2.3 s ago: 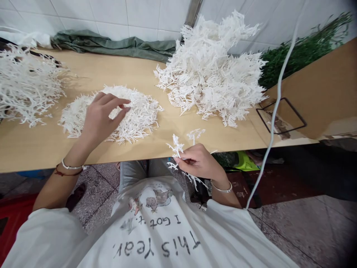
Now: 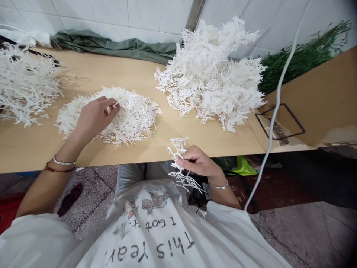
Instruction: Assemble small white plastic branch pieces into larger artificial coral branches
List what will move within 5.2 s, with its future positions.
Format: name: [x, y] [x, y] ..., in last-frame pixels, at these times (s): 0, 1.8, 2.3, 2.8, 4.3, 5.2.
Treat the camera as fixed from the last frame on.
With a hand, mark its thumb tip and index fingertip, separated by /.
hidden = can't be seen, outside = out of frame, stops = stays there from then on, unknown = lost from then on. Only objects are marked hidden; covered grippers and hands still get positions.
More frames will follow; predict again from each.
white plastic branch stem: [182, 168] [157, 164] [184, 165] [184, 160] [168, 160] [169, 168]
left hand: [118, 110]/[116, 108] [79, 110]/[85, 107] unknown
right hand: [177, 163]/[195, 164] [154, 159]/[173, 166] [178, 144]/[194, 159] [191, 135]/[186, 154] [165, 142]/[171, 154] [172, 156]/[179, 171]

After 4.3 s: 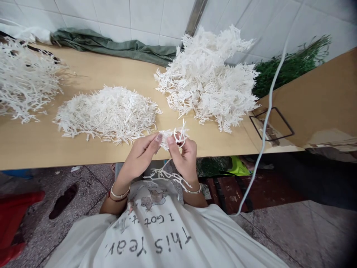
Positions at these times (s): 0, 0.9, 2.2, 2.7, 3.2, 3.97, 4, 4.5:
white plastic branch stem: [171, 156] [172, 164] [182, 149] [180, 147] [178, 153] [173, 160] [173, 160] [179, 152]
left hand: [159, 138]/[154, 152] [159, 148]/[163, 162] [133, 109]/[130, 116] [144, 116]/[145, 125] [176, 158]/[165, 167] [164, 152]/[152, 171] [163, 152]/[151, 171] [158, 137]/[155, 154]
right hand: [168, 139]/[173, 151] [176, 152]/[181, 166] [185, 138]/[185, 154] [178, 135]/[184, 151] [180, 133]/[184, 152] [179, 140]/[182, 157] [179, 140]/[181, 156] [189, 133]/[191, 151]

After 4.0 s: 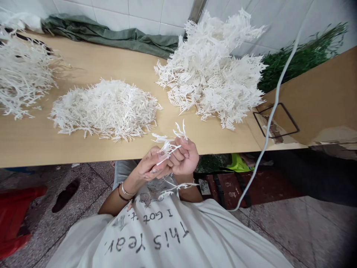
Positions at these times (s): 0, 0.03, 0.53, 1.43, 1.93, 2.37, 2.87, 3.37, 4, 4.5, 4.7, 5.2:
white plastic branch stem: [174, 159] [174, 159] [180, 151] [183, 149] [175, 157] [169, 158] [186, 151] [185, 151] [176, 143] outside outside hidden
small white plastic sprig: hidden hidden hidden hidden [168, 154] [136, 155] [123, 108] hidden hidden hidden hidden hidden
left hand: [164, 151]/[151, 170] [164, 152]/[150, 170] [158, 135]/[155, 153] [140, 113]/[136, 129] [168, 159]/[157, 171] [134, 162]/[137, 171] [127, 102]/[125, 110] [119, 98]/[120, 98] [163, 145]/[170, 144] unknown
right hand: [181, 139]/[183, 155] [181, 138]/[182, 155] [192, 131]/[193, 149] [184, 132]/[187, 149] [179, 136]/[183, 152] [198, 129]/[193, 146] [237, 121]/[213, 141] [246, 122]/[221, 138] [233, 132]/[214, 118] [157, 149]/[148, 138] [162, 146]/[155, 137] [184, 138]/[177, 124]

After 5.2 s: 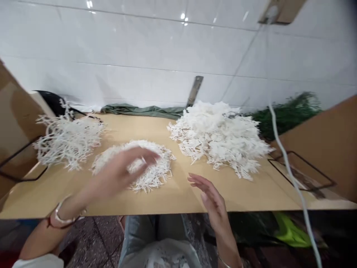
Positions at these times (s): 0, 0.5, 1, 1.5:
tangled bunch of white plastic branches: [218, 123] [218, 123] [218, 123] [218, 112]
right hand: [200, 193]/[193, 178] [185, 238]/[172, 214] [214, 137]/[212, 125] [223, 101]/[226, 98]

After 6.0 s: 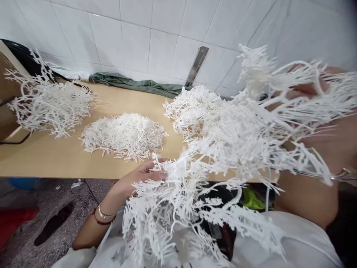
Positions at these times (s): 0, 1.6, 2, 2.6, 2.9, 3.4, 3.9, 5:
leafy white plastic branch: [159, 208] [191, 87] [166, 67] [115, 154] [104, 171] [127, 202] [146, 198] [153, 195]
tangled bunch of white plastic branches: hidden [238, 115] [225, 117] [215, 118] stops
left hand: [167, 172]/[171, 165] [213, 68]/[196, 76] [179, 22]/[170, 43] [109, 122]/[127, 116] [102, 149]/[113, 132] [131, 183]/[139, 159] [144, 194]/[152, 177] [156, 180]/[159, 165]

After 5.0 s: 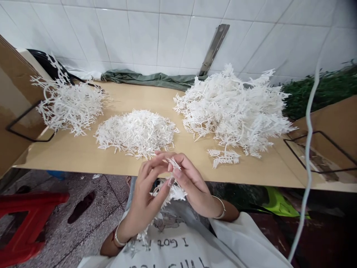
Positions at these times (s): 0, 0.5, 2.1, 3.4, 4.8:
leafy white plastic branch: [163, 199] [163, 201] [157, 206] [149, 216] [152, 211]
left hand: [167, 182]/[170, 167] [168, 185]/[168, 179] [169, 197]/[166, 192] [151, 195]/[148, 201] [159, 201]/[153, 215]
right hand: [175, 170]/[168, 172] [176, 173]/[176, 177] [174, 207]/[168, 179] [171, 222]/[182, 224] [174, 194]/[187, 201]

